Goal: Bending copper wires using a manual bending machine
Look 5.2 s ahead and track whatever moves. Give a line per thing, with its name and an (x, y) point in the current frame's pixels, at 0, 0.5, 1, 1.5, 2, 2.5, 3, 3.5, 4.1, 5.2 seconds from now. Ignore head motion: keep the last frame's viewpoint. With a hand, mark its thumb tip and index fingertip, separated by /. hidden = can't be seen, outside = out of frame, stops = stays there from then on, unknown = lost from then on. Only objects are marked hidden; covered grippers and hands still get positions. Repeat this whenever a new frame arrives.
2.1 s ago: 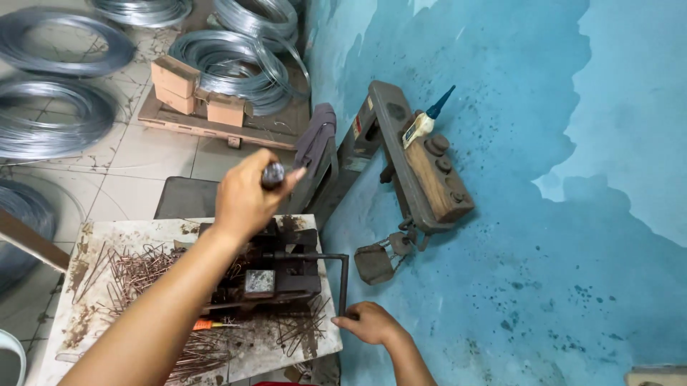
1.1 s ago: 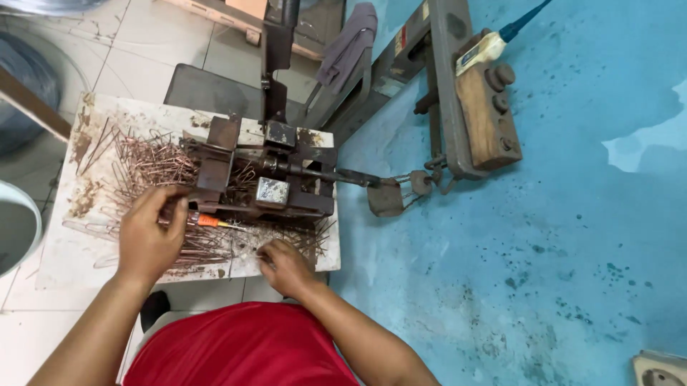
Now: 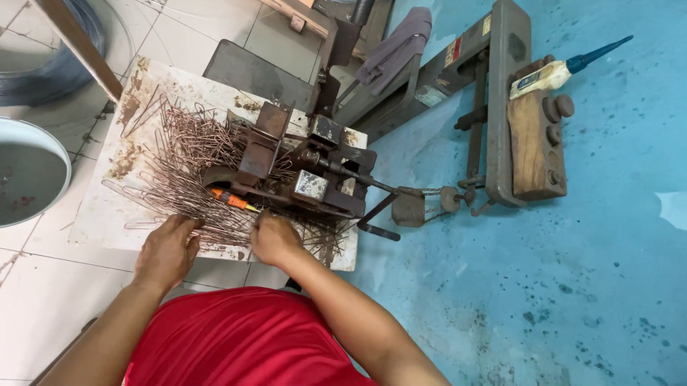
black metal hand crank: (378, 209) (378, 209) (378, 209) (378, 209) (378, 209) (378, 209) (378, 209) (378, 209) (378, 209) (385, 178)
copper wire hairpin: hidden (299, 223) (314, 210) (317, 209) (314, 203) (306, 154) (296, 148) (291, 150) hidden hidden
left hand: (198, 241)/(199, 226) (300, 218)/(306, 219) (326, 196)/(330, 200) (324, 195)/(328, 199) (314, 182)/(323, 185) (263, 137)/(273, 137) (282, 176)/(285, 148) (291, 162)/(280, 156) (271, 155)/(277, 153) (273, 165)/(297, 138)
right hand: (254, 234)/(259, 230) (303, 226)/(299, 219) (324, 210)/(311, 197) (318, 216)/(304, 222) (324, 212)/(312, 211) (349, 177)/(349, 178) (323, 154)/(323, 155) (298, 177)/(296, 176) (302, 222)/(297, 212) (369, 199)/(379, 169)

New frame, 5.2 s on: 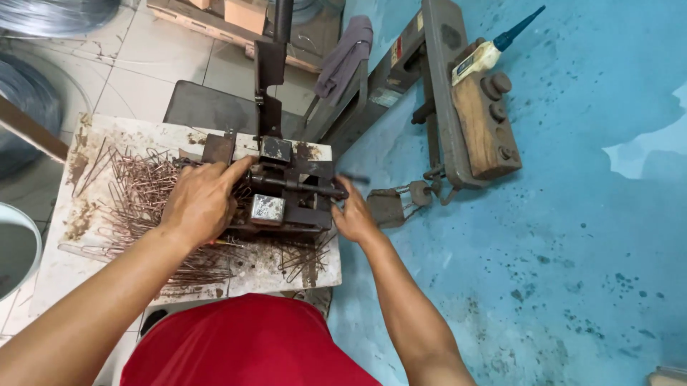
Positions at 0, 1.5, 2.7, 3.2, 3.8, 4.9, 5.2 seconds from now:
black clamp lever with handle: (272, 61) (273, 206) (271, 198) (271, 197) (273, 196) (274, 196) (274, 187)
black metal hand crank: (340, 184) (362, 201) (356, 150) (337, 219) (337, 199) (345, 206) (341, 215)
left hand: (226, 195)/(245, 163) (303, 261)/(300, 252) (298, 265)/(287, 265) (296, 251)/(278, 262) (297, 250)/(283, 260) (297, 254)/(284, 260) (308, 236)/(290, 241)
right hand: (335, 207)/(338, 176) (392, 229)/(391, 202) (379, 133)/(384, 119) (344, 279)/(354, 275) (328, 234)/(331, 225) (347, 254)/(372, 272) (332, 259)/(343, 274)

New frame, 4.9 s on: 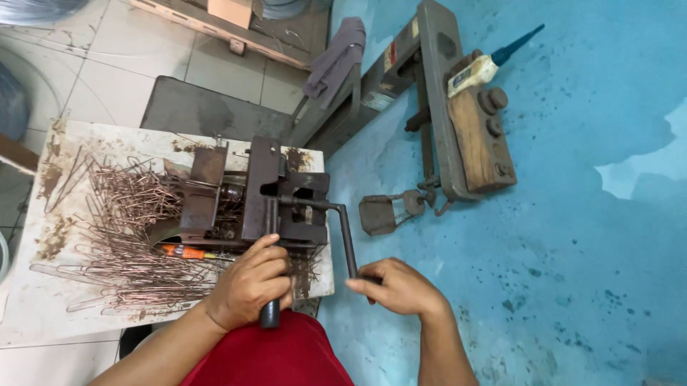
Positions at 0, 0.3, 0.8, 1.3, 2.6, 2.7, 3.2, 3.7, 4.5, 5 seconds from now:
black clamp lever with handle: (269, 220) (270, 213) (275, 94) (264, 78) stops
black metal hand crank: (348, 242) (341, 245) (358, 250) (347, 236) (346, 223) stops
copper wire hairpin: hidden hidden hidden hidden hidden hidden (255, 269) (247, 201) (245, 195) (237, 194)
left hand: (295, 284)/(281, 289) (307, 267)/(287, 270) (312, 69)/(288, 45) (254, 173)/(254, 146) (168, 311)/(161, 294) (178, 299)/(165, 281) (220, 268)/(223, 266) (209, 217)/(199, 201) (235, 223)/(230, 194) (225, 219)/(228, 199)
right hand: (345, 281)/(369, 299) (328, 284)/(339, 298) (341, 277)/(360, 292) (328, 252)/(333, 251) (219, 276)/(216, 269) (224, 280)/(223, 266) (293, 277)/(290, 272) (295, 207)/(296, 204) (265, 204)/(265, 201) (222, 263)/(224, 252)

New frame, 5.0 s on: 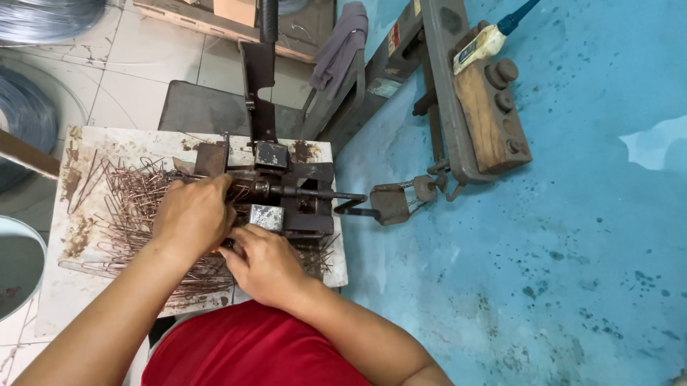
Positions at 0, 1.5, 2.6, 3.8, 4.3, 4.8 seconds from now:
black clamp lever with handle: (259, 64) (259, 64) (258, 66) (272, 208) stops
black metal hand crank: (350, 204) (345, 171) (337, 215) (339, 221) (339, 171) (359, 166)
left hand: (228, 209)/(230, 190) (224, 218)/(239, 172) (271, 43)/(251, 32) (303, 267)/(292, 272) (303, 269)/(286, 276) (302, 268)/(284, 277)
right hand: (224, 252)/(227, 241) (340, 199)/(343, 159) (325, 258)/(332, 229) (338, 267)/(340, 260) (342, 159)/(336, 151) (396, 161)/(399, 152)

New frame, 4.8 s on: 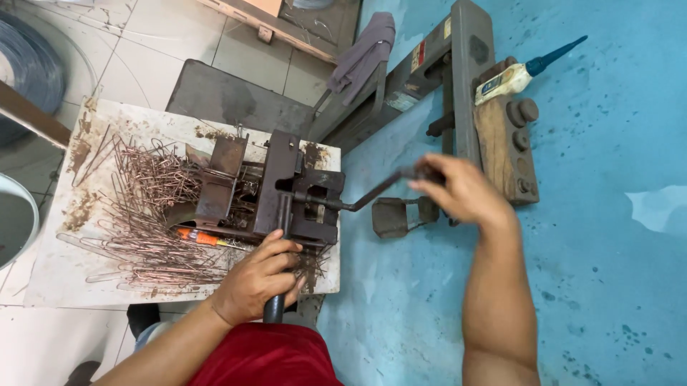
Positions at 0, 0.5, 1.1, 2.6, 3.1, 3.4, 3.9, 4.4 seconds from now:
black clamp lever with handle: (282, 214) (283, 215) (282, 215) (293, 76) stops
black metal hand crank: (378, 191) (355, 249) (340, 251) (358, 236) stops
left hand: (305, 279)/(286, 285) (305, 281)/(285, 288) (303, 281)/(291, 285) (276, 184)/(280, 153) (258, 200)/(238, 215) (259, 205)/(244, 198) (226, 196)/(228, 176) (164, 265)/(172, 245)
right hand: (410, 186)/(413, 176) (372, 307)/(369, 291) (341, 300)/(356, 299) (338, 243)/(348, 237) (336, 249)/(350, 236) (235, 298)/(246, 295) (221, 277)/(223, 275) (236, 278)/(242, 274)

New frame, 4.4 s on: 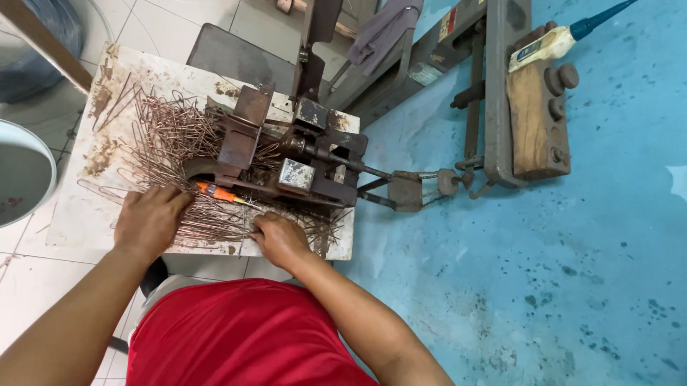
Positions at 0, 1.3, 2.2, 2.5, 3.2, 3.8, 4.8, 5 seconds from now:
black metal hand crank: (372, 187) (372, 187) (372, 187) (372, 187) (372, 187) (372, 187) (376, 167) (386, 140)
copper wire hairpin: hidden (281, 181) (293, 148) (299, 147) (284, 136) (281, 140) hidden hidden
left hand: (181, 215)/(189, 196) (268, 170)/(274, 167) (271, 136)/(275, 137) (258, 127)/(256, 119) (269, 167)/(268, 131) (281, 152)/(267, 147) (250, 148)/(275, 121) (257, 155)/(284, 115)
right hand: (252, 233)/(257, 231) (307, 225)/(298, 227) (336, 178)/(325, 177) (343, 168)/(341, 167) (315, 147)/(313, 148) (266, 178)/(271, 180) (362, 180)/(360, 166) (365, 175)/(379, 133)

